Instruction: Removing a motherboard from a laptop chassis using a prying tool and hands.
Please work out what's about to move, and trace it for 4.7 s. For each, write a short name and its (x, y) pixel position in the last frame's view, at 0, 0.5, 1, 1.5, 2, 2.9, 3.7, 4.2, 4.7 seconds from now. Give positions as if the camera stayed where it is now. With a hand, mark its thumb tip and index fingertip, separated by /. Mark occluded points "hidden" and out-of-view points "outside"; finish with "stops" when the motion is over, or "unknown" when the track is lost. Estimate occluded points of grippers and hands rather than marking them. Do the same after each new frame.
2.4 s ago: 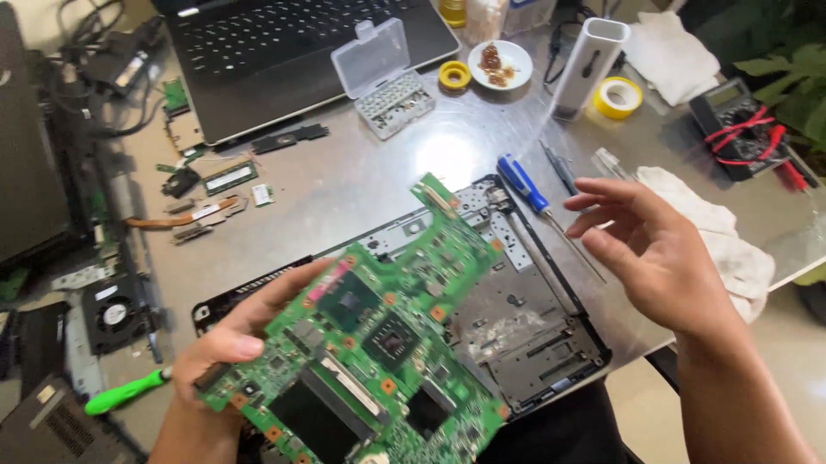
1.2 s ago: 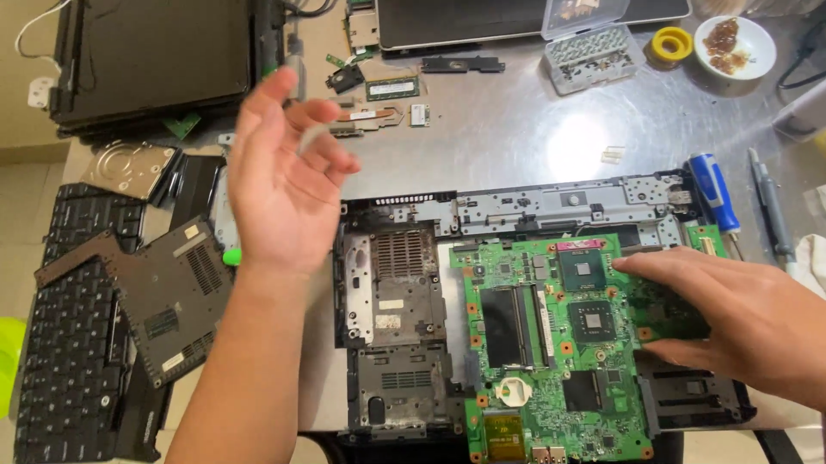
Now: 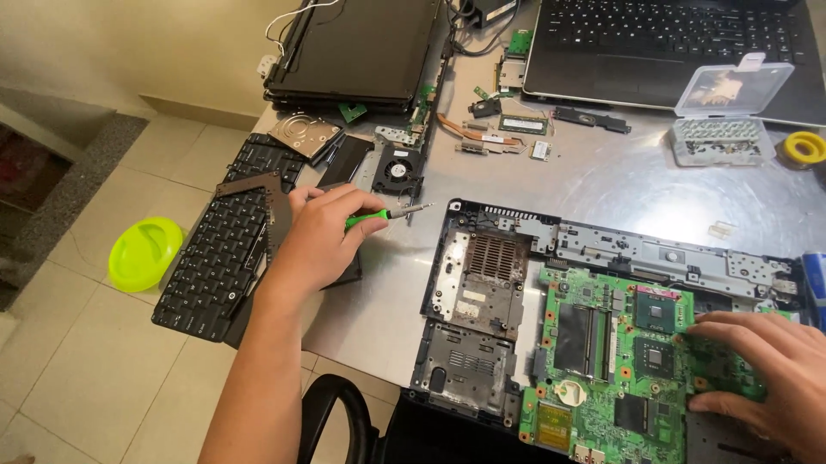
green-handled screwdriver: (377, 217) (583, 290) (821, 253) (740, 311) (727, 312) (714, 298) (681, 300) (691, 297) (750, 292)
left hand: (384, 221)/(383, 219) (611, 288)/(618, 278) (598, 280)/(615, 243) (537, 338)/(591, 264) (533, 341)/(590, 266) (533, 340)/(590, 276) (533, 341)/(589, 275) (537, 339)/(590, 278) (538, 347)/(594, 275)
right hand: (688, 410)/(688, 328) (708, 399)/(703, 314) outside (790, 294)/(796, 266) (771, 299)/(776, 271) (753, 302)/(749, 268) (700, 301)/(744, 274) (719, 289)/(747, 261) (786, 264)/outside

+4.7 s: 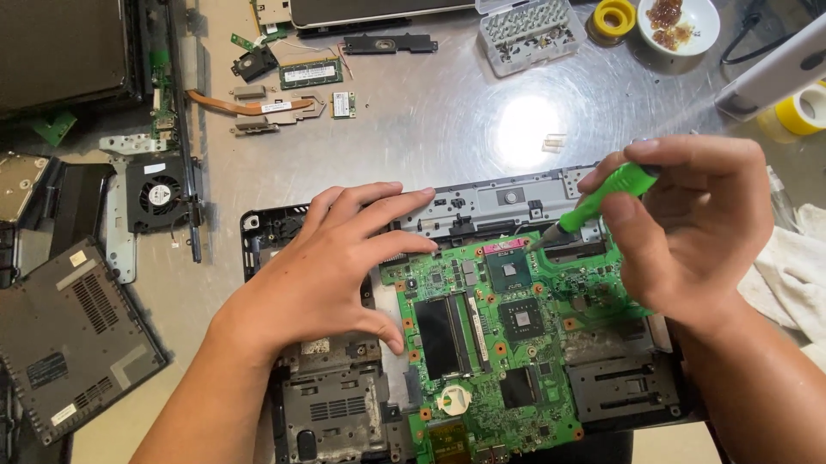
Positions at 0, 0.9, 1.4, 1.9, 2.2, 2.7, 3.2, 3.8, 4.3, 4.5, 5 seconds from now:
green-handled screwdriver: (591, 206) (637, 118) (634, 126) (633, 128) (638, 128) (680, 127) outside hidden hidden (779, 207) hidden
square CPU chip: (508, 271) (508, 271) (508, 271) (508, 271) (508, 271) (508, 271) (508, 271) (514, 272) (364, 143) (226, 67) (368, 79)
left hand: (402, 357)/(435, 252) (474, 378)/(489, 264) (472, 379)/(487, 262) (467, 376)/(487, 262) (468, 372)/(486, 263) (490, 327)/(494, 234) (541, 299)/(523, 248) (548, 296)/(531, 253) (391, 176)/(371, 106) (228, 78)/(218, 30) (366, 101)/(362, 60)
right hand: (609, 193)/(649, 161) (641, 167)/(648, 140) (632, 170)/(639, 144) (633, 169)/(638, 144) (633, 168)/(638, 143) (638, 165)/(645, 144) (638, 167)/(646, 146) (657, 163)/(663, 142) (699, 138)/(721, 105) (679, 145)/(695, 116) (677, 146)/(695, 116)

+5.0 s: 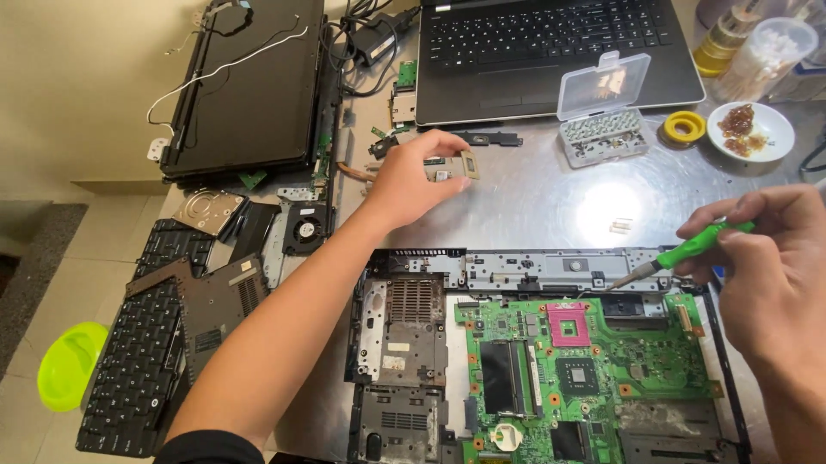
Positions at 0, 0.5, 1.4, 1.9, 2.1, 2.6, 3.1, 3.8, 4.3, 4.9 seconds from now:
green laptop motherboard: (556, 384) (556, 384) (556, 384) (556, 384) (556, 384) (556, 384) (557, 385) (568, 382) (572, 329) (563, 324)
green-handled screwdriver: (681, 253) (729, 210) (697, 211) (684, 220) stops
square CPU chip: (467, 165) (485, 168) stops
left hand: (464, 181)/(465, 152) (478, 183)/(480, 145) (459, 374)/(487, 289) (456, 345)/(467, 295) (462, 334)/(465, 299) (462, 323)/(463, 302) (463, 321)/(465, 300) (455, 306)/(459, 288) (461, 318)/(468, 295) (445, 295)/(456, 289)
right hand: (731, 240)/(743, 216) (768, 201)/(795, 191) (711, 221)/(718, 208) (694, 217)/(707, 190) (632, 271)/(639, 245) (635, 458)/(576, 289) (651, 422)/(576, 300) (665, 405)/(606, 300) (660, 363)/(646, 266) (648, 358)/(636, 271)

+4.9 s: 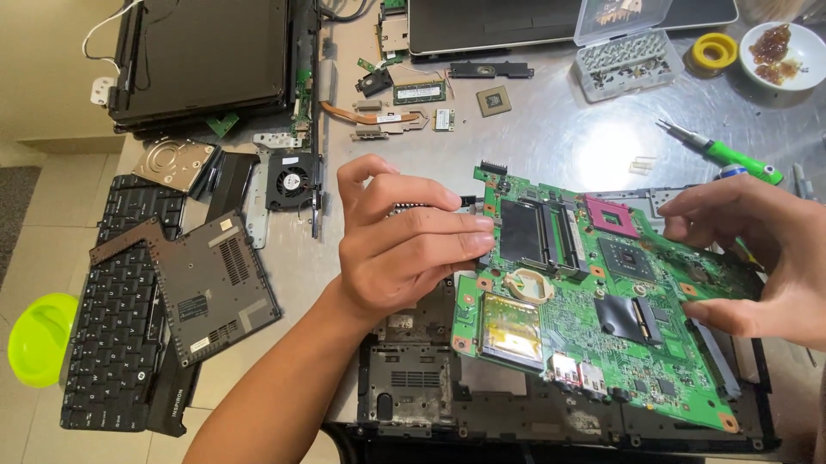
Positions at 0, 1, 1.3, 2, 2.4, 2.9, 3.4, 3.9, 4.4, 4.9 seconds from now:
green laptop motherboard: (599, 272) (602, 207) (598, 212) (588, 170) (596, 171) (585, 166) (588, 123) (579, 116) (573, 107) (572, 106)
left hand: (480, 246)/(491, 238) (471, 204)/(482, 221) (478, 219)/(491, 197) (469, 192)/(489, 181) (466, 198)/(484, 190) (465, 189)/(485, 183) (481, 210)/(487, 196) (479, 205)/(484, 190) (486, 210)/(483, 198) (506, 230)/(496, 199)
right hand: (681, 303)/(670, 211) (669, 240)/(719, 175) (661, 242)/(707, 177) (756, 167)/outside (767, 156)/outside (756, 159)/outside (571, 311)/(588, 217) (603, 293)/(635, 209) (574, 314)/(563, 253) (577, 290)/(578, 236)

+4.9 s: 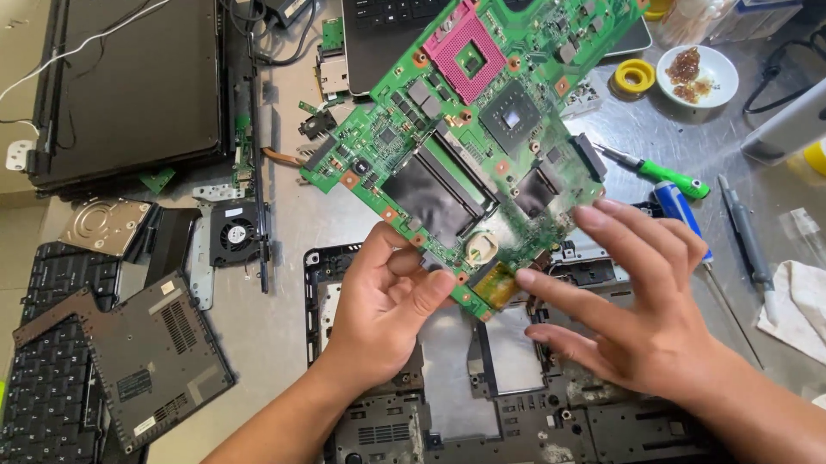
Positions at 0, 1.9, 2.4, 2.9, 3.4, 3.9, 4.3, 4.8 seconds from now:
green laptop motherboard: (494, 152) (467, 210) (469, 199) (469, 195) (471, 200) (459, 188) (465, 195) (481, 213)
left hand: (448, 276)/(437, 243) (476, 352)/(512, 377) (437, 336)/(460, 314) (471, 354)/(464, 330) (470, 342)/(502, 332) (448, 301)/(403, 349) (452, 288)/(387, 346) (468, 303)/(433, 341)
right hand: (525, 328)/(519, 275) (555, 335)/(560, 235) (558, 327)/(562, 232) (563, 326)/(558, 244) (565, 358)/(546, 244) (557, 339)/(557, 239) (553, 340)/(560, 252) (552, 330)/(567, 254)

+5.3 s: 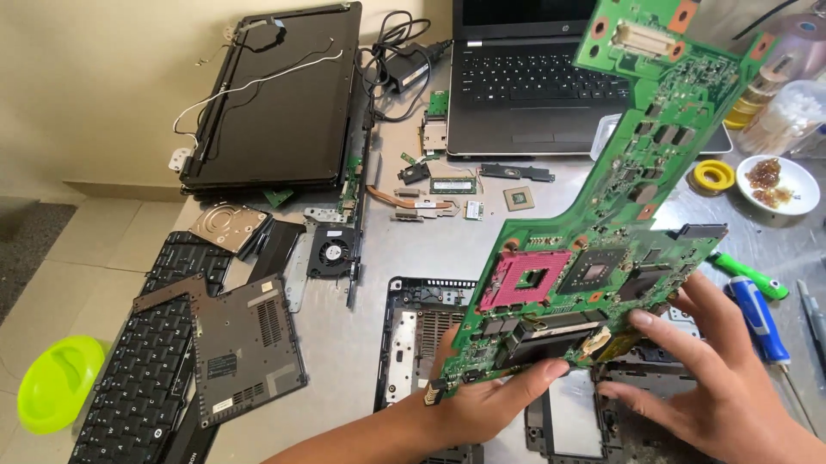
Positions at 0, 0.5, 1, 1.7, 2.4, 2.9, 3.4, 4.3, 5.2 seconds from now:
green laptop motherboard: (583, 289) (592, 290) (592, 288) (559, 258) (540, 263) (515, 327) (524, 251) (608, 390) outside
left hand: (561, 364)/(566, 336) (564, 363)/(568, 326) (567, 361)/(572, 341) (514, 325)/(507, 362) (494, 327)/(448, 378) (471, 351)/(490, 364) (461, 260)/(442, 269) (515, 304)/(540, 294) outside
right hand: (620, 393)/(641, 314) (623, 384)/(635, 312) (622, 384)/(635, 312) (621, 395)/(629, 316) (634, 411)/(640, 347) (636, 413)/(653, 403) (764, 362)/(818, 249) (801, 336)/(796, 290) outside

